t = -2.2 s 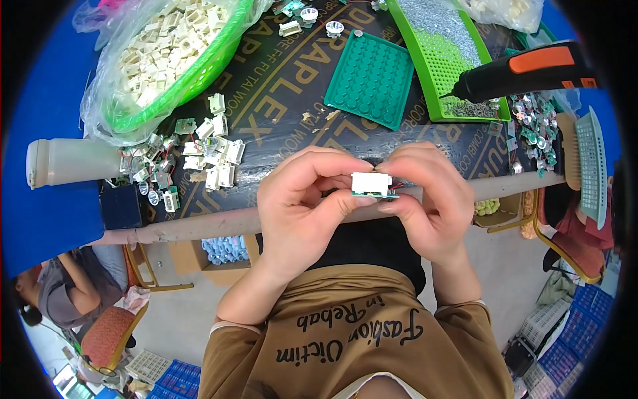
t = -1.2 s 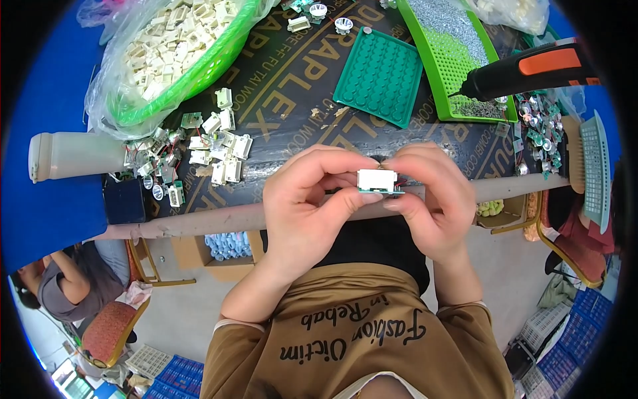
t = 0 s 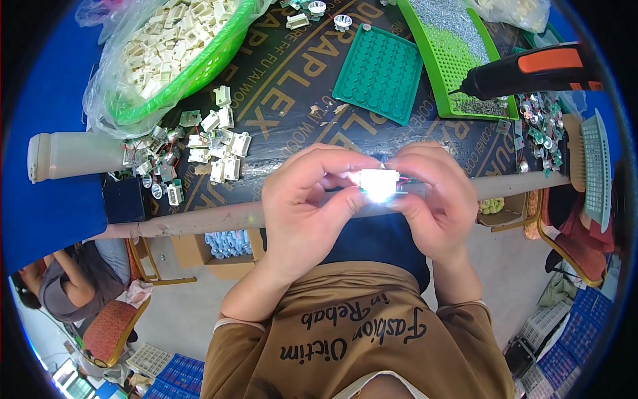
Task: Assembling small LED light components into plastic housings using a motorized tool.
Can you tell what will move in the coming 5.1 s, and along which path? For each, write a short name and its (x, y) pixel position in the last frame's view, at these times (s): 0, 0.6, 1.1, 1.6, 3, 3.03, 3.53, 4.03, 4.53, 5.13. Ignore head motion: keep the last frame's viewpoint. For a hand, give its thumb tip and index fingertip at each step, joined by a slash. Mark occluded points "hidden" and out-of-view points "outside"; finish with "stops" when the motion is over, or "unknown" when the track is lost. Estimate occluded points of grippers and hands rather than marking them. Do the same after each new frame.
white LED module with green circuit board: (380, 183) (382, 176) (381, 178) (107, 178) hidden hidden hidden hidden hidden hidden
bunch of white plastic housings: (219, 144) (219, 144) (219, 144) (219, 144) (262, 144) (273, 145) (314, 131) (313, 129) (321, 135) (329, 140)
plastic-lined green basket of white housings: (176, 44) (176, 44) (176, 44) (176, 44) (176, 44) (176, 44) (176, 44) (176, 44) (176, 44) (198, 15)
bunch of assembled LED modules: (158, 157) (158, 157) (158, 157) (158, 157) (173, 139) (179, 141) (159, 156) (159, 156) (168, 138) (132, 136)
left hand: (360, 193)/(369, 165) (373, 189)/(374, 159) (373, 188)/(371, 162) (115, 181)/(102, 179) (161, 131)/(155, 126) (152, 138)/(152, 134) (161, 217)/(155, 209) (123, 160)/(101, 146) (199, 147)/(165, 126) (172, 88)/(182, 71)
right hand: (388, 196)/(395, 164) (387, 193)/(394, 163) (385, 194)/(391, 163) (323, 145)/(311, 123) (270, 171)/(249, 146) (281, 171)/(259, 146) (336, 168)/(319, 143) (333, 157)/(320, 134) (270, 158)/(257, 108) (327, 157)/(317, 132)

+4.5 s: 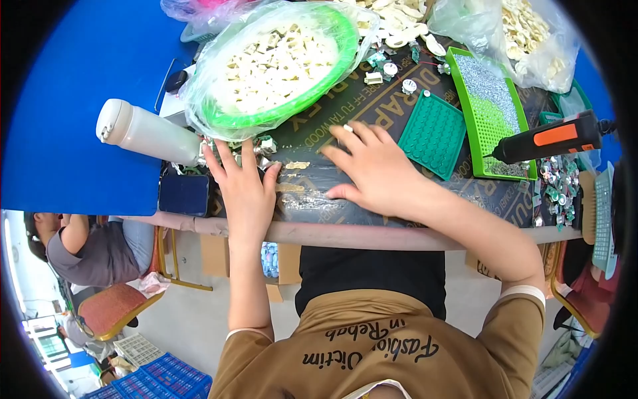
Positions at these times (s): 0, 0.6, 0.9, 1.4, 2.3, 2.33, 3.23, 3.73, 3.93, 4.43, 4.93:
plastic-lined green basket of white housings: (277, 70) (294, 52) (318, 35) (322, 36) (318, 34) (318, 33) (322, 38) stops
dark green dimpled tray: (434, 135) (434, 135) (434, 135) (434, 135) (434, 135) (434, 135) (434, 135) (441, 172) (443, 173) (444, 173) (497, 230)
bunch of loose circuit boards and reflectors: (390, 69) (390, 69) (390, 69) (390, 69) (390, 84) (388, 95) (390, 131) (405, 130) (405, 128) (401, 124) (395, 132)
bunch of assembled LED modules: (244, 152) (215, 140) (215, 140) (238, 140) (232, 137) stops
left hand: (272, 167)/(246, 140) (260, 109)/(273, 98) (299, 84)/(305, 62) (260, 135)/(236, 112) (362, 95)/(364, 74) (366, 97)/(367, 72) (378, 115)/(376, 119) (388, 130)/(397, 110) (386, 127)/(391, 111) (380, 125)/(384, 111) (373, 123)/(378, 109)
right hand: (336, 190)/(332, 147) (384, 198)/(381, 177) (382, 199)/(381, 178) (385, 198)/(383, 179) (382, 118)/(388, 100) (385, 132)/(388, 113) (424, 105)/(413, 95) (452, 218)/(451, 200) (463, 220)/(466, 208) (467, 217)/(468, 213) (515, 275)/(519, 276)

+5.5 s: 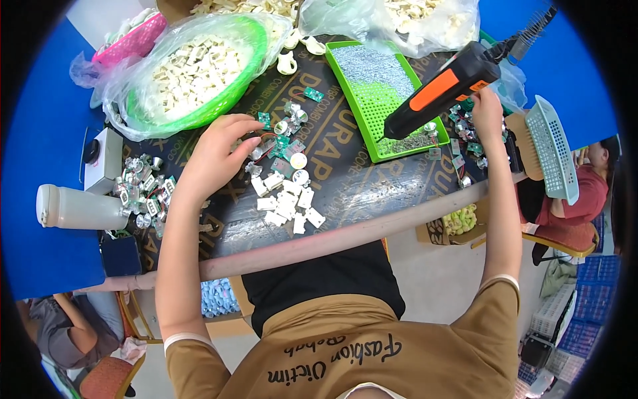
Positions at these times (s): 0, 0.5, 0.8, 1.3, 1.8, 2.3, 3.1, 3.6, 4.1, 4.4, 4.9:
dark green dimpled tray: (477, 102) (451, 67) stops
green circuit board with wired reflector: hidden (294, 111) (297, 109) (341, 167) (360, 204) (364, 203) (324, 224) (322, 223) (316, 226) stops
white plastic housing: hidden hidden hidden hidden hidden (293, 234) (311, 218) (311, 216) (305, 223) stops
left hand: (257, 141)/(259, 126) (264, 138)/(267, 122) (260, 145)/(264, 131) (252, 135)/(255, 127) (307, 239)/(294, 232) (295, 241)/(288, 227) (313, 228)/(317, 201) (300, 223)/(311, 202) (314, 232)/(310, 213) (312, 232)/(309, 218) (316, 237)/(304, 218)
right hand: (475, 95)/(477, 95) (365, 155)/(359, 143) (311, 114)/(311, 104) (377, 182)/(376, 163) (372, 219)/(369, 204) (371, 207)/(374, 196) (332, 228)/(331, 207) (330, 229)/(331, 208) (325, 233)/(324, 210) stops

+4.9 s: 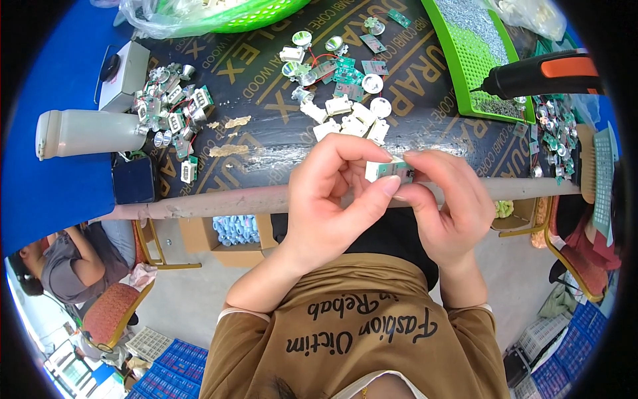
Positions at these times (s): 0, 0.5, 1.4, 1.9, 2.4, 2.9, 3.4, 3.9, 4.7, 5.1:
green circuit board with wired reflector: (395, 172) (395, 173) (394, 180) (386, 166) (375, 144) (373, 149) (369, 146) (369, 145) (388, 146) (392, 149)
white plastic housing: (378, 170) (378, 173) (378, 172) (374, 158) (368, 136) (367, 140) (364, 138) (364, 137) (374, 141) (377, 145)
black and orange electric screwdriver: (549, 74) (549, 74) (549, 74) (549, 74) (560, 73) (540, 34) (509, 20) (506, 22) (586, 136) (525, 259)
left hand: (390, 185)/(380, 157) (392, 188)/(378, 158) (391, 188)/(361, 124) (378, 169)/(381, 162) (368, 138)/(371, 150) (368, 144)/(368, 153) (363, 141)/(363, 151) (364, 141)/(363, 151) (384, 147)/(380, 153) (391, 150)/(381, 157)
right hand: (396, 184)/(411, 155) (398, 184)/(416, 155) (396, 190)/(393, 163) (412, 184)/(440, 138) (548, 91)/(548, 51) unknown

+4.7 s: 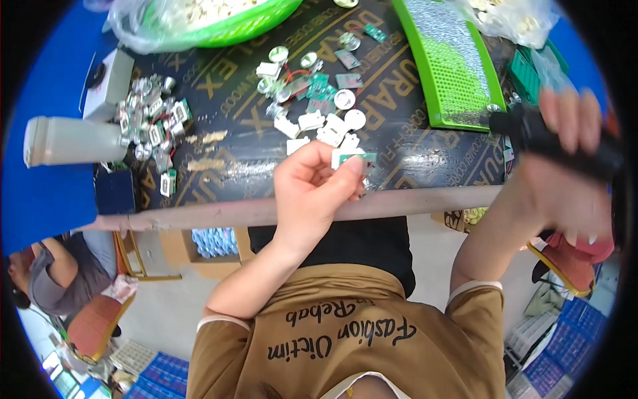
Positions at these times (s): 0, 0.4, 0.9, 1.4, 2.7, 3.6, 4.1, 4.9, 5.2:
green circuit board with wired reflector: (359, 160) (362, 163) (360, 165) (359, 166) (373, 167) (365, 162) (373, 162) (382, 166) (379, 166)
white plastic housing: (345, 156) (348, 159) (348, 162) (345, 164) (376, 158) (365, 157) (368, 158) (371, 170) (369, 171)
black and orange electric screwdriver: (558, 142) (470, 264) (446, 252) (406, 249) (550, 57) (512, 36) (555, 107) (461, 229) (455, 232)
left hand: (355, 162)/(351, 167) (362, 164)/(352, 171) (365, 169)/(352, 173) (365, 170)/(350, 177) (377, 175)/(383, 157) (370, 169)/(381, 147) (379, 168)/(388, 145) (380, 181)/(392, 152) (379, 180)/(391, 153)

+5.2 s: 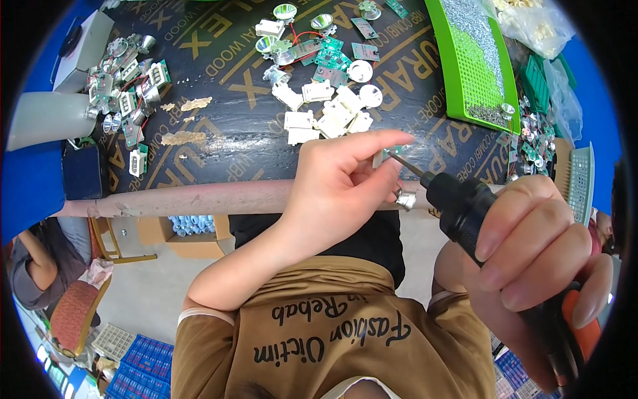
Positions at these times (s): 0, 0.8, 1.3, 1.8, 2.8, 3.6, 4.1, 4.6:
green circuit board with wired reflector: (393, 153) (390, 159) (373, 156) (400, 211) (393, 206) (388, 201) (367, 193) (338, 178)
white plastic housing: (380, 157) (380, 162) (374, 140) (400, 193) (389, 190) (372, 189) (366, 180) (333, 170)
black and orange electric screwdriver: (506, 257) (510, 257) (566, 166) (571, 198) stops
left hand: (391, 169)/(407, 140) (383, 169)/(404, 149) (375, 155)/(368, 94) (390, 225)/(394, 167) (376, 208)/(376, 162) (366, 209)/(362, 164) (357, 206)/(368, 158) (353, 190)/(355, 157)
right hand: (540, 386)/(588, 284) (540, 375)/(605, 255) (596, 236)/(588, 123) (389, 241)/(438, 188) (398, 209)/(417, 176) (388, 207)/(406, 167) (379, 191)/(428, 143) (399, 175)/(416, 131)

